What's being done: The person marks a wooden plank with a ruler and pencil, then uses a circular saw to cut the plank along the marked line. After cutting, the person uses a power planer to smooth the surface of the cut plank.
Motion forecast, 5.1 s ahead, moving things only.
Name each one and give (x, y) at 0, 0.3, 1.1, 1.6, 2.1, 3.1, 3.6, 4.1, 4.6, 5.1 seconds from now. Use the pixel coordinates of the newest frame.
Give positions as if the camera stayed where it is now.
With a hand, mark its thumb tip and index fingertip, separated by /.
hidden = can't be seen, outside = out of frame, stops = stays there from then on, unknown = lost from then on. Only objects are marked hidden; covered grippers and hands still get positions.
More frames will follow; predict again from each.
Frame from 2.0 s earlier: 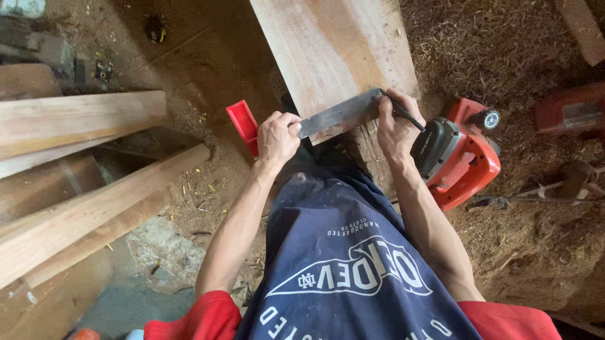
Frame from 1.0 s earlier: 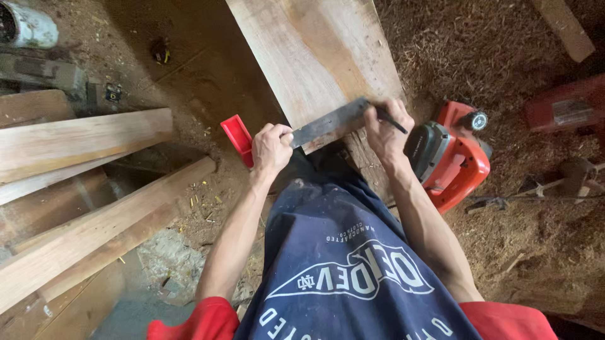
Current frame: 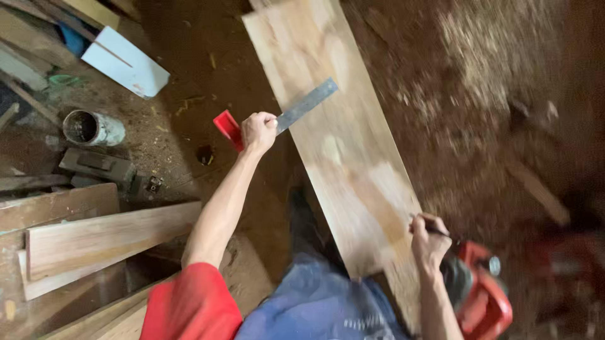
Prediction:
try square with red handle and steel blade: (288, 117) (268, 73) (264, 73) (257, 65) (263, 56) (286, 89) (410, 178) (451, 232) stops
black pencil: (437, 230) (388, 184) (359, 91) (346, 73) (347, 70) (367, 102) (436, 209) (413, 213) (393, 216) (374, 218)
long narrow wooden strip: (537, 191) (537, 191) (537, 191) (537, 191) (537, 191) (537, 191) (537, 191) (471, 176) (488, 121) (347, 128)
left hand: (274, 121)/(274, 118) (265, 88)/(267, 88) (271, 99)/(272, 100) (269, 96)/(272, 96) (266, 92)/(268, 93) (277, 103)/(281, 108) (367, 189)/(374, 178) (324, 233)/(326, 224) (312, 235)/(313, 229) (307, 221)/(308, 215)
right hand: (420, 216)/(419, 214) (370, 177)/(372, 175) (341, 88)/(344, 88) (333, 66)/(337, 66) (335, 63)/(337, 62) (357, 90)/(359, 85) (432, 196)/(434, 207) (474, 197)/(479, 183) (488, 196)/(468, 216) (357, 214)/(370, 213)

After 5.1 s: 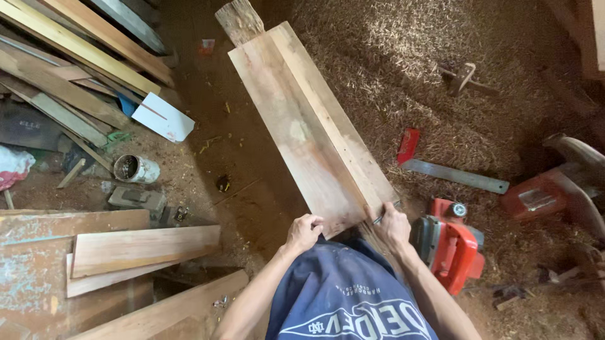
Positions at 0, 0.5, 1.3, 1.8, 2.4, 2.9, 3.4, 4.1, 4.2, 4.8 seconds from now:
black pencil: (386, 212) (360, 229) (365, 211) (364, 228) (399, 261) (383, 270) (386, 269) (384, 272) (384, 277) (387, 290)
long narrow wooden strip: (328, 123) (309, 134) (314, 131) (315, 142) (343, 133) (342, 135) (342, 131) (340, 131) (344, 136) (339, 144)
left hand: (321, 226)/(322, 221) (304, 153)/(320, 158) (299, 143)/(318, 142) (304, 154)/(314, 155) (330, 159)/(316, 137) (331, 130)/(314, 105) (332, 130)/(317, 106) (330, 133)/(314, 109) (336, 139)/(318, 115) (337, 148)/(318, 125)
right hand: (366, 208)/(383, 209) (334, 221)/(323, 191) (339, 207)/(323, 177) (338, 227)/(327, 201) (399, 246)/(403, 246) (387, 248)/(392, 248) (384, 248)/(393, 250) (382, 252)/(390, 254) (387, 257)/(393, 260) (382, 269)/(388, 273)

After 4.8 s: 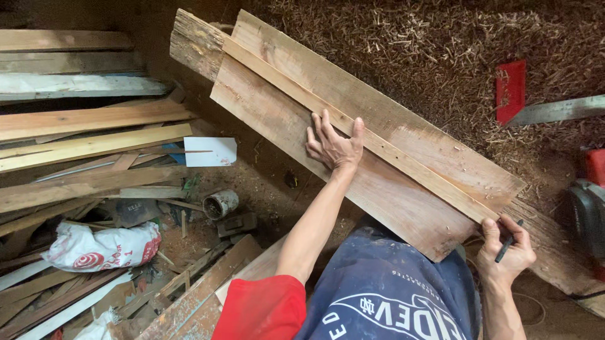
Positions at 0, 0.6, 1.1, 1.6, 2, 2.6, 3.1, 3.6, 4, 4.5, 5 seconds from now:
black pencil: (507, 244) (503, 244) (499, 242) (510, 246) (490, 198) (260, 43) (242, 38) (297, 69) (408, 152) (542, 237) (546, 203)
long narrow wooden strip: (354, 129) (356, 127) (358, 130) (380, 144) (331, 126) (287, 101) (281, 98) (298, 104) (332, 118) (322, 125) (337, 141)
left hand: (360, 120)/(324, 110) (358, 119)/(322, 109) (351, 118)/(314, 108) (338, 127)/(317, 115) (338, 127)/(319, 115) (347, 130)/(331, 119) (346, 130)/(331, 119) (343, 125)/(330, 115) (340, 120)/(322, 108) (322, 123)/(302, 113) (321, 123)/(301, 113)
right hand: (489, 222)/(500, 221) (487, 220)/(497, 221) (487, 219)/(497, 216) (493, 224)/(502, 220) (477, 183)/(473, 168) (256, 41)/(256, 38) (241, 38)/(239, 37) (292, 72)/(291, 72) (402, 155)/(399, 150) (527, 235)/(523, 224) (494, 215)/(504, 212)

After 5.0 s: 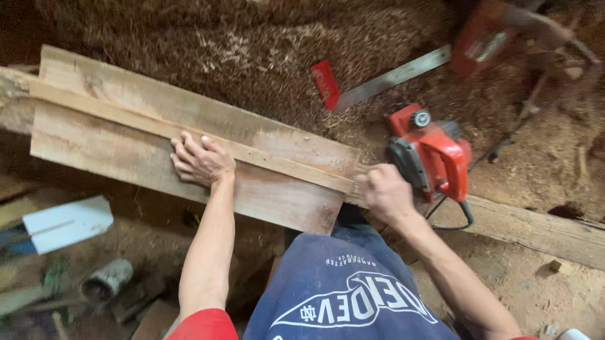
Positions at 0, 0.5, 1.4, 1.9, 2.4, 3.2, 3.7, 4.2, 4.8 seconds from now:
try square with red handle and steel blade: (376, 85) (376, 85) (376, 85) (376, 85) (376, 85) (359, 49) outside stops
black pencil: (387, 163) (382, 136) hidden hidden hidden hidden hidden hidden hidden
long narrow wooden strip: (194, 138) (232, 62) (595, 96) outside stops
red electric planer: (430, 153) (430, 153) (430, 153) (437, 135) (504, 159) outside outside (560, 133) outside
left hand: (206, 138)/(184, 133) (247, 163)/(230, 155) (278, 180)/(257, 172) (276, 178)/(254, 170) (272, 176)/(249, 168) (259, 180)/(236, 172) (250, 180)/(224, 172) (264, 158)/(245, 147) (277, 149)/(265, 138)
right hand: (362, 184)/(367, 179) (382, 138)/(391, 132) (575, 88)/(591, 81) (432, 141)/(440, 124) (506, 168)/(530, 152) (393, 74)/(395, 55) (527, 15)/(539, 6) (506, 155)/(526, 141) outside

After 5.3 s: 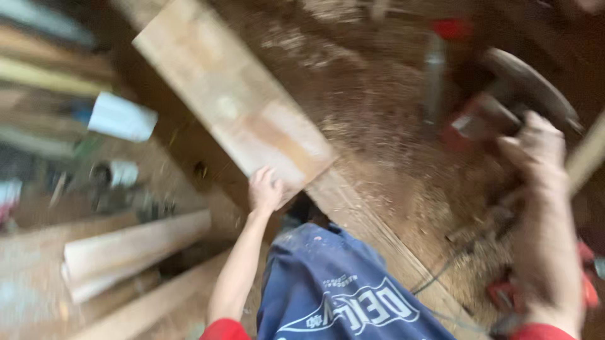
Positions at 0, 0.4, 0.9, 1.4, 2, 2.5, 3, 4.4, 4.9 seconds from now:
red and grey circular saw: (510, 102) (485, 103) (379, 165) (346, 200) (344, 209) (346, 206) (343, 203) (314, 185) (311, 185)
wide wooden plank: (234, 102) (222, 118) (220, 103) (248, 98) (252, 92) (245, 90) (246, 97) (239, 126) (249, 132)
left hand: (278, 181)/(273, 170) (279, 196)/(266, 183) (267, 175)/(271, 179) (284, 172)/(269, 156) (293, 180)/(254, 157) (287, 176)/(254, 157) (288, 175)/(256, 159) (315, 163)/(288, 140) (315, 162)/(292, 139)
right hand: (501, 142)/(526, 126) (505, 142)/(517, 125) (399, 203)/(398, 167) (336, 236)/(338, 205) (316, 255)/(319, 232) (319, 255)/(320, 236) (319, 252)/(318, 232) (335, 211)/(328, 193) (338, 211)/(334, 195)

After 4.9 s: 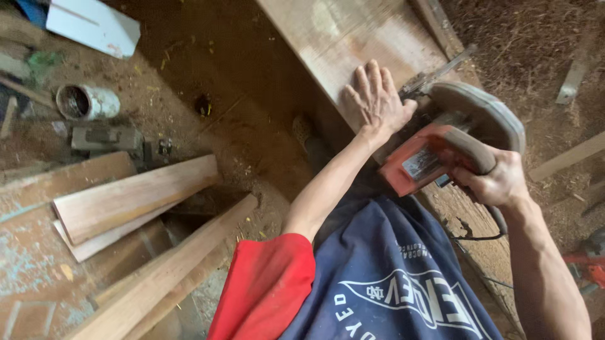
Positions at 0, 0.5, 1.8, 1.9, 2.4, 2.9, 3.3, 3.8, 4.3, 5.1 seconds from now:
red and grey circular saw: (454, 137) (434, 139) (439, 139) (439, 138) (434, 134) (447, 136) (443, 135) (434, 134) stops
wide wooden plank: (364, 42) outside (345, 24) (347, 26) (344, 25) (341, 24) (335, 17) (339, 27) (333, 39) (343, 54)
left hand: (408, 103)/(380, 65) (389, 104)/(373, 61) (387, 100)/(376, 66) (388, 98)/(377, 67) (383, 93)/(373, 71) (392, 101)/(385, 79) (394, 105)/(387, 78) (387, 106)/(389, 71) (381, 104)/(386, 76) (379, 106)/(385, 79)
right hand: (455, 173)/(449, 150) (431, 174)/(433, 158) (427, 178)/(432, 153) (425, 176)/(432, 153) (421, 170)/(427, 149) (437, 158)/(454, 133) (436, 162)/(450, 135) (431, 159)/(442, 135) stops

